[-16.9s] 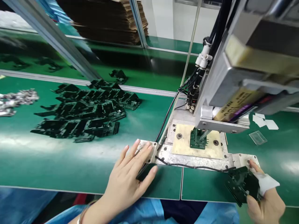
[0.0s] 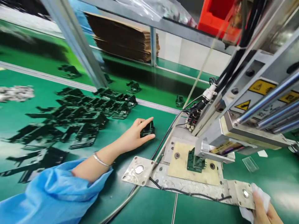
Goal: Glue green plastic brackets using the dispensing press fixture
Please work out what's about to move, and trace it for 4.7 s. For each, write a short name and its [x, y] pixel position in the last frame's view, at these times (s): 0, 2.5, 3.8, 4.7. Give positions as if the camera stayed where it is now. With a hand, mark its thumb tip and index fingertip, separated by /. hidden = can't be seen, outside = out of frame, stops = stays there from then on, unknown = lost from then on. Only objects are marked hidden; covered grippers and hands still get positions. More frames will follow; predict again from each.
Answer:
green plastic bracket: [196, 161] [196, 161] [252, 215] outside
green plastic bracket: [148, 129] [150, 132] [194, 157] [194, 157]
white wiping cloth: hidden [234, 168] [272, 210] [220, 214]
left hand: [155, 134]/[153, 118] [158, 135]/[155, 118] [197, 173]/[194, 144] outside/[197, 196]

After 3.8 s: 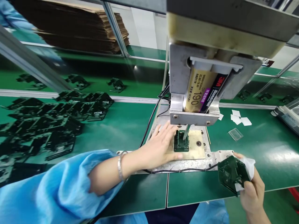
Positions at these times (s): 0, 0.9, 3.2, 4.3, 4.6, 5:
green plastic bracket: [233, 175] [179, 202] [159, 89] stops
white wiping cloth: [248, 167] [195, 181] hidden hidden hidden hidden
left hand: [182, 154]/[177, 129] outside/[177, 172] [140, 81]/[129, 74] [142, 135]/[134, 116] stops
right hand: [246, 181]/[237, 159] outside/[188, 170] unknown

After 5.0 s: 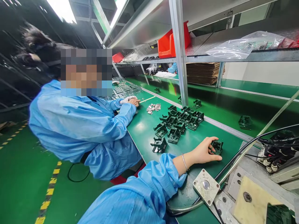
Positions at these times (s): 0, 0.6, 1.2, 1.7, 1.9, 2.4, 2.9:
green plastic bracket: [279, 215] [279, 215] [279, 215] [279, 215] [279, 215] [279, 215] outside
green plastic bracket: [216, 148] [217, 144] [220, 147] [217, 145] [221, 147] [216, 145] [229, 151]
left hand: [223, 162]/[219, 140] [221, 154]/[217, 137] [226, 156]/[217, 136] [224, 156]/[217, 136] [222, 156]/[217, 136] [222, 154]/[214, 131] outside/[298, 202]

